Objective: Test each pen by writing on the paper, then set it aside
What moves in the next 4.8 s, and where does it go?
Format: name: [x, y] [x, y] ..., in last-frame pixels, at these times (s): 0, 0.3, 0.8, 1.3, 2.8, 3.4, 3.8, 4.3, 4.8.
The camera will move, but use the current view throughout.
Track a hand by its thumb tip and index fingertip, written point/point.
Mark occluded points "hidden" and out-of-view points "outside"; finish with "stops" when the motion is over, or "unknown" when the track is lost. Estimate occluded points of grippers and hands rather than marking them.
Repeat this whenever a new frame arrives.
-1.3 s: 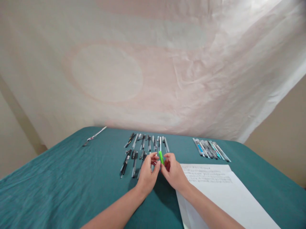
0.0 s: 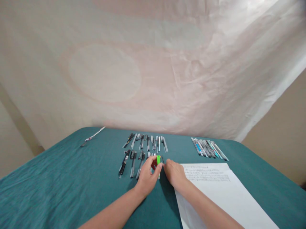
green pen barrel: [159, 162] [161, 163] [161, 164] [160, 164] [158, 161] [158, 161] [162, 166] stops
thin black ink refill: [163, 161] hidden hidden hidden [161, 146] [157, 153] [166, 155] stops
left hand: [161, 165]/[161, 160] [162, 167]/[163, 162] [163, 168]/[165, 164] [161, 166]/[162, 163] [159, 163]/[161, 162] [159, 163]/[161, 163] [163, 169]/[164, 167] stops
right hand: [165, 165]/[166, 167] [165, 161]/[168, 169] [163, 160]/[166, 165] [154, 145]/[156, 148] [164, 145]/[160, 147] [161, 153]/[155, 154] [162, 148]/[159, 147] [158, 158]/[154, 155] [161, 152]/[160, 147]

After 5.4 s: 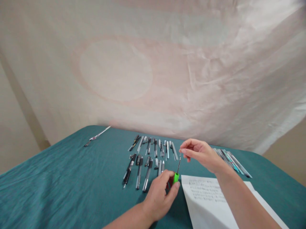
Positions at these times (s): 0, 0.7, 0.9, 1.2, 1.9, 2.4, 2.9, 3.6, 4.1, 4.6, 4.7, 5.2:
gray pen grip with white tip: [163, 166] [163, 166] [163, 166] [163, 166] hidden hidden [183, 144] [175, 161] stops
left hand: [178, 184]/[178, 184] [177, 184]/[178, 183] [177, 183]/[177, 181] [178, 184]/[178, 182] [178, 186]/[178, 185] [177, 183]/[178, 177] [177, 182]/[178, 180] [176, 181]/[177, 181] [175, 181]/[177, 179] stops
right hand: [182, 151]/[182, 149] [181, 157]/[178, 151] [180, 161]/[177, 155] [182, 151]/[180, 152] [171, 172]/[166, 172] [171, 171]/[170, 166] [185, 141]/[184, 136] [176, 162]/[173, 147] [174, 164]/[171, 153] [173, 164]/[172, 158] [174, 164]/[172, 160] [174, 162]/[172, 165]

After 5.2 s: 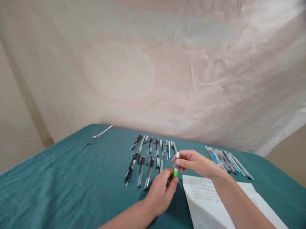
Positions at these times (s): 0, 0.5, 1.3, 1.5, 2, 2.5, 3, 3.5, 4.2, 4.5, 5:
right hand: [176, 162]/[174, 164] [177, 161]/[172, 161] [178, 163]/[176, 166] [178, 163]/[174, 164] [174, 164]/[181, 165] [176, 160]/[174, 162] [176, 160]/[177, 166] [175, 159]/[178, 165] [176, 158]/[174, 163] [176, 159]/[172, 162] [176, 156]/[171, 159]

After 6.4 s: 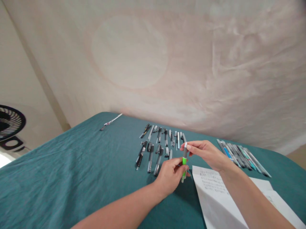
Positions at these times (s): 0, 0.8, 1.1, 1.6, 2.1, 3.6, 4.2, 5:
green pen barrel: [185, 163] [190, 158] [192, 160] [190, 162] [185, 156] outside outside outside
gray pen grip with white tip: [185, 151] [190, 144] [190, 145] [187, 146] hidden hidden hidden hidden
left hand: [187, 167]/[190, 170] [196, 179]/[194, 158] [200, 188]/[201, 168] [200, 185]/[201, 176] [195, 177]/[195, 169] [209, 210]/[218, 203] [210, 207]/[217, 202] [209, 207]/[217, 202]
right hand: [187, 147]/[181, 149] [191, 139]/[186, 141] [190, 141]/[186, 143] [187, 142]/[182, 144] [188, 152]/[179, 148] [293, 200]/[294, 206] [290, 201]/[292, 206] [293, 202]/[292, 207]

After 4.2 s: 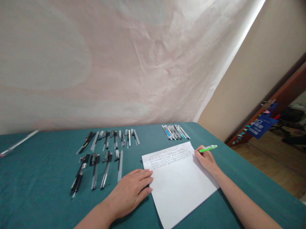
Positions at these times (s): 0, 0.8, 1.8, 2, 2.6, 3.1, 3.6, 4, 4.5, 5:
green pen barrel: [206, 149] [206, 150] [207, 150] [193, 164] [139, 170] [136, 170] [129, 159] [177, 125] [184, 131] [180, 131]
gray pen grip with white tip: hidden hidden hidden hidden [142, 149] [141, 149] [134, 143] [175, 119] [175, 122] [175, 125]
left hand: [151, 190]/[157, 181] [151, 190]/[158, 181] [151, 191]/[156, 182] [151, 193]/[157, 181] [149, 192]/[154, 179] [148, 190]/[151, 184] [145, 184]/[152, 169] [146, 187]/[150, 170] [146, 187]/[151, 172] [144, 170]/[146, 172]
right hand: [196, 152]/[197, 155] [197, 152]/[197, 155] [197, 150]/[195, 150] [188, 158]/[183, 151] [144, 160]/[141, 159] [145, 162]/[138, 154] [141, 158]/[143, 163] [179, 127]/[178, 128] [185, 132]/[186, 131] [178, 127]/[178, 129]

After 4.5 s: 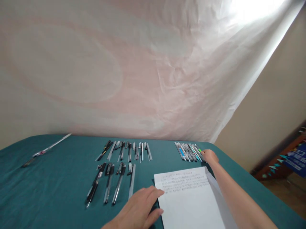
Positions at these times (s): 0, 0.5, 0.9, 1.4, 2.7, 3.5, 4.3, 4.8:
green pen barrel: [201, 152] [198, 152] [194, 153] stops
gray pen grip with white tip: [192, 142] [192, 145] [192, 148] stops
frosted translucent pen barrel: [150, 151] [150, 151] [150, 151] [155, 151] [157, 167] [131, 158] [133, 160] [139, 166]
thin black ink refill: hidden hidden hidden hidden [169, 136] [154, 163] [158, 164] [156, 168]
left hand: [160, 213]/[166, 195] [159, 191]/[161, 194] [154, 179]/[155, 179] [154, 193]/[159, 188] [159, 182]/[160, 180] [139, 159]/[140, 156] [142, 161]/[142, 159] [148, 169]/[149, 166]
right hand: [202, 153]/[203, 152] [194, 147]/[194, 148] [151, 151]/[153, 149] [158, 157]/[157, 155] [166, 139]/[165, 140] [161, 170]/[164, 176] [164, 169]/[170, 176] [162, 169]/[164, 174]

